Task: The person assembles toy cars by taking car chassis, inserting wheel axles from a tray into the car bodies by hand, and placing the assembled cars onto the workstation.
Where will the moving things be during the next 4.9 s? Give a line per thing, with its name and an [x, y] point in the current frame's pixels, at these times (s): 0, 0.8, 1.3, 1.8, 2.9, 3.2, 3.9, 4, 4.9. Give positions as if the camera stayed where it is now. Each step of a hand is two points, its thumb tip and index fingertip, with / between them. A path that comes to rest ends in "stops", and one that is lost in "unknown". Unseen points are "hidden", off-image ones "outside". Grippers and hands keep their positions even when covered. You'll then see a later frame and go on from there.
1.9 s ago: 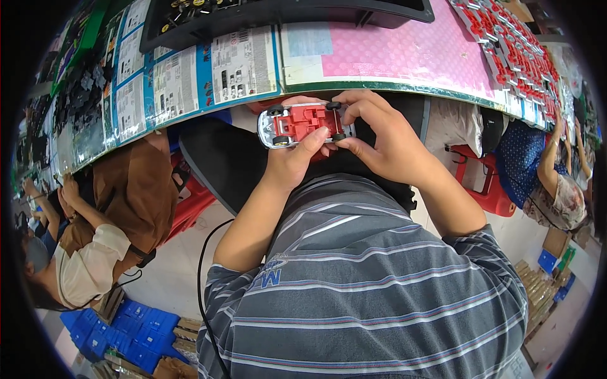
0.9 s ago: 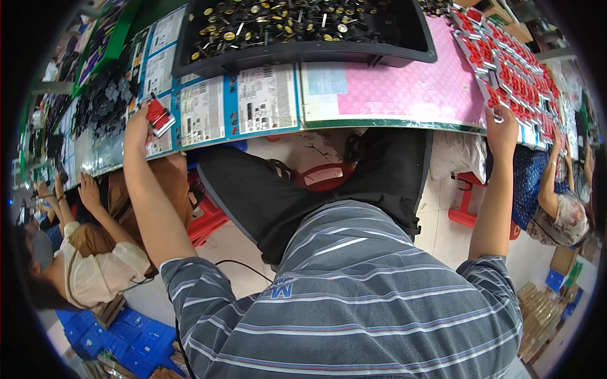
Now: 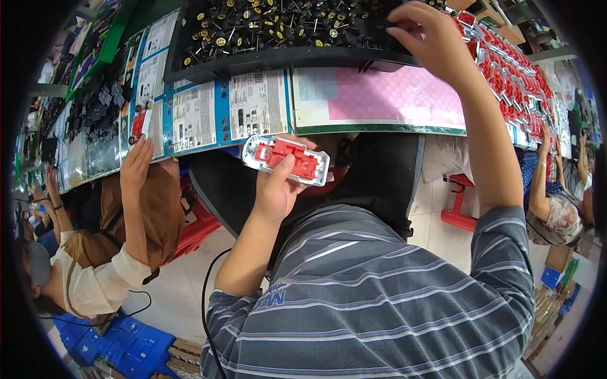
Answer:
red and white toy car chassis: [286, 159] [292, 166] [295, 162] [301, 164] [321, 158] [309, 151] [317, 129] [320, 127] [300, 123]
axle with two black wheels: hidden hidden [361, 109] [330, 163] [305, 156] [278, 149] [283, 131] [287, 127] [280, 125]
axle with two black wheels: hidden hidden hidden hidden hidden hidden [431, 16] [439, 14] [343, 128]
left hand: [290, 160]/[296, 142] [299, 161]/[303, 144] [306, 154]/[311, 140] [314, 163]/[313, 142] [338, 175]/[339, 158] [314, 156]/[314, 144] [314, 139]/[318, 127] [318, 137]/[323, 126] [319, 137]/[322, 115]
right hand: [397, 35]/[394, 24] [380, 15]/[370, 8] [355, 123]/[364, 91] [331, 188]/[331, 146] [316, 176]/[320, 134] [434, 57]/[434, 56] [430, 16]/[440, 17] [435, 19]/[446, 20] [337, 159]/[349, 117]

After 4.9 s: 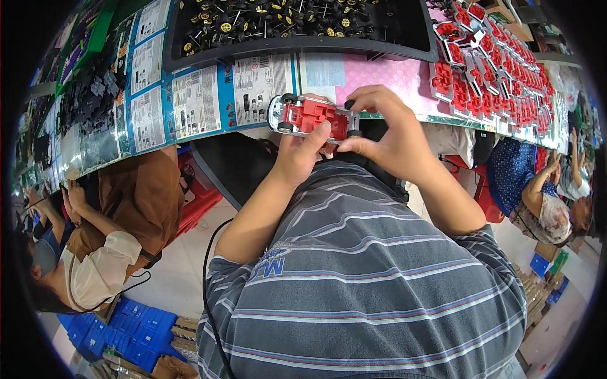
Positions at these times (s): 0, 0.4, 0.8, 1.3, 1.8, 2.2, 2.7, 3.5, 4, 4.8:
red and white toy car chassis: [313, 117] [297, 122] [189, 109] [141, 114] [130, 108] [130, 108] hidden hidden hidden hidden
red and white toy car chassis: [441, 80] [441, 80] [441, 80] [450, 81] [304, 96] [277, 112] [295, 99] [296, 100] [296, 109] [294, 113]
axle with two black wheels: [287, 113] [275, 117] [166, 110] hidden hidden hidden hidden hidden hidden hidden
axle with two black wheels: [352, 119] [331, 121] [204, 106] hidden hidden hidden hidden hidden hidden hidden
axle with two black wheels: hidden hidden hidden hidden hidden hidden [334, 5] [329, 110] [323, 122] [321, 124]
left hand: [327, 126]/[329, 103] [319, 127]/[309, 101] [178, 111]/[178, 99] [132, 111]/[132, 118] [301, 98]/[312, 67] [267, 110]/[280, 86] [285, 95]/[302, 79] [295, 101]/[306, 85] [294, 114]/[299, 87] [294, 117]/[294, 92]
right hand: [345, 149]/[358, 110] [331, 156]/[334, 110] [434, 99]/[444, 88] [455, 101]/[460, 93] [387, 101]/[398, 78] [326, 23]/[322, 5] [334, 12]/outside [334, 108]/[338, 97] [323, 144]/[328, 100] [325, 144]/[330, 105]

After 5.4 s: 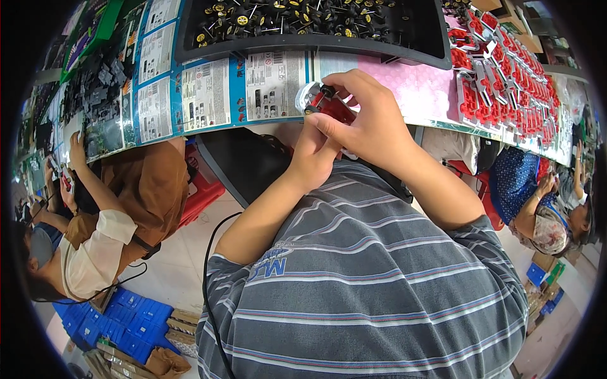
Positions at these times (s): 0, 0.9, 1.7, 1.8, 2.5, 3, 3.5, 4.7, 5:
red and white toy car chassis: [328, 106] [349, 110] [326, 106] [318, 107] [154, 104] [140, 105] [142, 100] hidden hidden
red and white toy car chassis: [467, 98] [467, 98] [467, 98] [467, 98] [467, 92] [462, 99] [438, 109] [335, 97] [327, 103]
axle with two black wheels: [319, 100] [311, 98] [297, 95] [290, 96] hidden hidden hidden hidden hidden
axle with two black wheels: hidden [447, 37] [346, 125] [340, 124] hidden hidden hidden hidden hidden
axle with two black wheels: hidden hidden hidden hidden hidden hidden hidden [368, 112] [354, 116]
left hand: [342, 133]/[339, 121] [333, 119]/[328, 95] [319, 112]/[318, 88] [314, 113]/[314, 88] [145, 101]/[155, 104] [150, 104]/[130, 110] [366, 136]/[375, 126] [329, 98]/[335, 80] [326, 108]/[328, 85]
right hand: [318, 120]/[330, 87] [450, 42]/[459, 35] [348, 147]/[349, 107] [344, 147]/[346, 108] [464, 103]/[476, 97] [459, 100]/[465, 99] [444, 127]/[451, 114] [363, 132]/[378, 91] [351, 136]/[361, 98]

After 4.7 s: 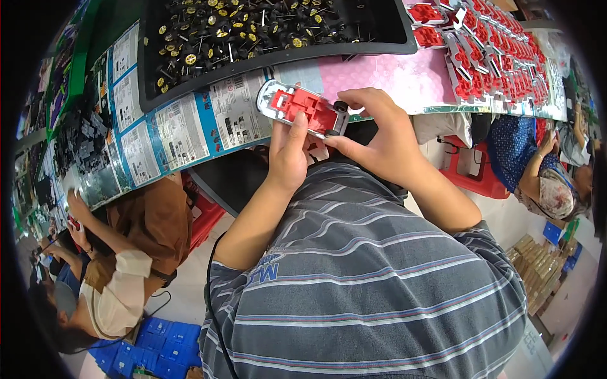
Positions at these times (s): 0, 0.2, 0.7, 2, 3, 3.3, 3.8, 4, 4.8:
red and white toy car chassis: [303, 108] [296, 116] [292, 125] [289, 118] [287, 117] [288, 118] [290, 118] [290, 119] [286, 126]
axle with two black wheels: [336, 119] [320, 128] [317, 134] [315, 129] [340, 81] [337, 88] [331, 84] stops
axle with two black wheels: hidden hidden hidden [326, 131] [342, 94] [346, 87] [318, 122] [315, 127] [310, 133]
left hand: [295, 112]/[300, 90] [294, 122]/[295, 96] [289, 130]/[295, 107] [292, 127]/[293, 106] [286, 120]/[292, 106] [288, 121]/[293, 106] [294, 124]/[296, 107] [292, 125]/[294, 108] [286, 131]/[289, 114]
right hand: [335, 140]/[343, 96] [325, 146]/[327, 106] [338, 97]/[341, 65] [318, 141]/[310, 102] [344, 94]/[340, 74] [338, 103]/[344, 71] [316, 141]/[319, 100] [313, 145]/[319, 103] [317, 149]/[317, 114]

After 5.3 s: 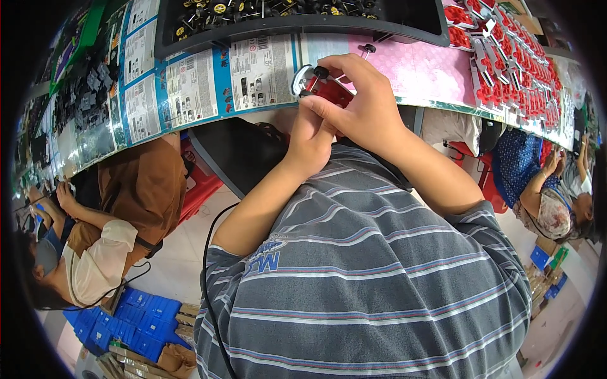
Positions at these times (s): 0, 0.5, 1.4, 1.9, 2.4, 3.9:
red and white toy car chassis: [326, 90] [313, 95] [196, 95] [121, 117] [116, 103] [116, 103]
red and white toy car chassis: [459, 37] [459, 37] [459, 37] [459, 37] [455, 40] [327, 100]
axle with two black wheels: [367, 53] [366, 60] [209, 102] hidden hidden hidden
axle with two black wheels: [313, 83] [292, 80] [174, 91] [143, 87] [118, 86] [118, 86]
left hand: [337, 112]/[336, 94] [311, 97]/[319, 86] [192, 100]/[187, 89] [117, 110]/[121, 108] [143, 109]/[138, 103] [302, 92]/[335, 87]
right hand: [313, 104]/[323, 65] [365, 78]/[370, 55] [373, 99]/[375, 77] [456, 56]/[464, 49] [459, 55]/[454, 33] [393, 1]/outside

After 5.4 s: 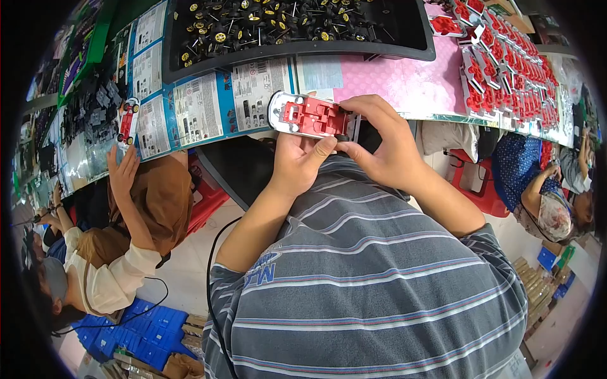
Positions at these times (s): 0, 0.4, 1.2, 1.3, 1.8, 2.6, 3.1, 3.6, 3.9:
red and white toy car chassis: [313, 117] [312, 115] [305, 110] [311, 107] [309, 112] [310, 115] [300, 113] [306, 101] [270, 92]
axle with two black wheels: hidden hidden [366, 70] [343, 104] [338, 117] hidden hidden hidden hidden
axle with two black wheels: hidden hidden hidden hidden hidden hidden [367, 11] [359, 105] hidden
left hand: [334, 136]/[323, 103] [330, 133]/[322, 102] [325, 124]/[323, 110] [329, 121]/[327, 107] [328, 130]/[319, 99] [329, 129]/[328, 113] [320, 127]/[318, 112] [320, 112]/[322, 98] [282, 99]/[284, 89]
right hand: [346, 149]/[346, 105] [350, 131]/[352, 92] [363, 58]/[365, 49] [348, 95]/[351, 86] [343, 143]/[339, 93] [345, 19]/outside [375, 16]/outside [366, 114]/[360, 98] [371, 131]/[369, 127]

